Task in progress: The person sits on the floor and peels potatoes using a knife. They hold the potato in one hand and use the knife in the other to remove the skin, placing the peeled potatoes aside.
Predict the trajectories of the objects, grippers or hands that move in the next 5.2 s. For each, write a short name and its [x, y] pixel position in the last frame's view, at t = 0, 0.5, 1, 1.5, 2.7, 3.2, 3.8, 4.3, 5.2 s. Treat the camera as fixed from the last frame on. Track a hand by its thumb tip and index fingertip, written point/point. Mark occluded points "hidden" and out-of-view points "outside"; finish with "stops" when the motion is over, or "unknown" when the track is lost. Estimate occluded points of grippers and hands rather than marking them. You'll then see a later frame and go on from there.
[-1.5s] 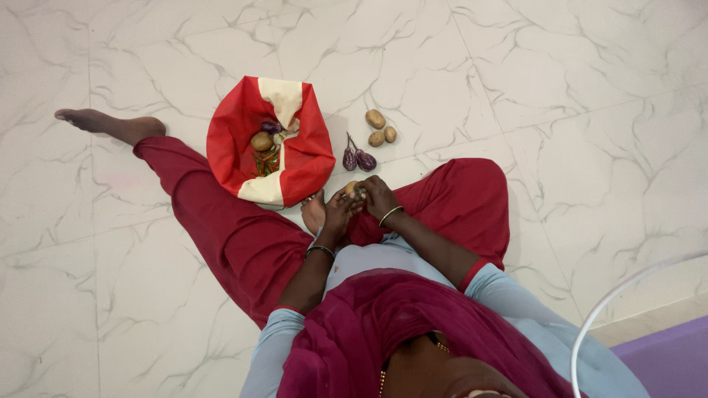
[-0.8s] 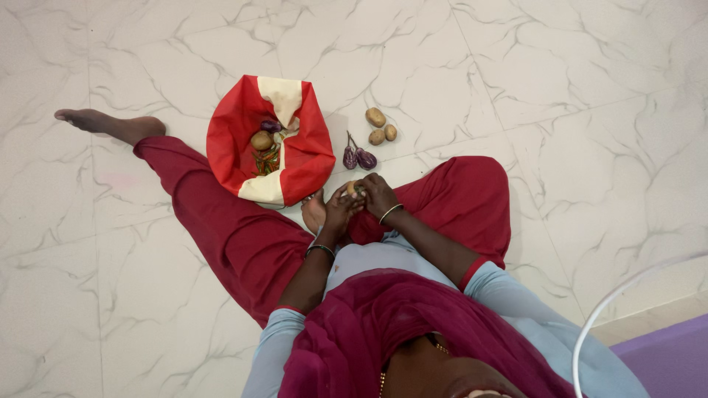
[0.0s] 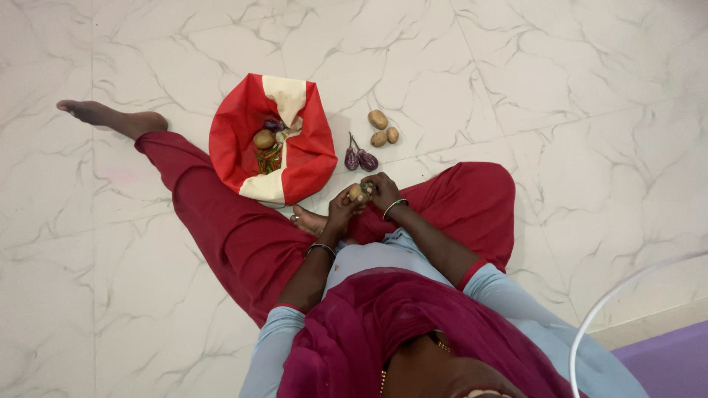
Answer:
small light brown potato: [357, 192] [360, 193] [359, 193] [360, 193] [359, 192] [359, 192] [344, 187] [349, 191] [358, 194]
left hand: [363, 196]/[359, 184] [363, 198]/[358, 185] [363, 200]/[357, 185] [363, 198]/[359, 186] [364, 197]/[358, 186] [363, 197]/[357, 186] [348, 187]/[347, 180] [354, 191]/[345, 184] [363, 197]/[357, 188]

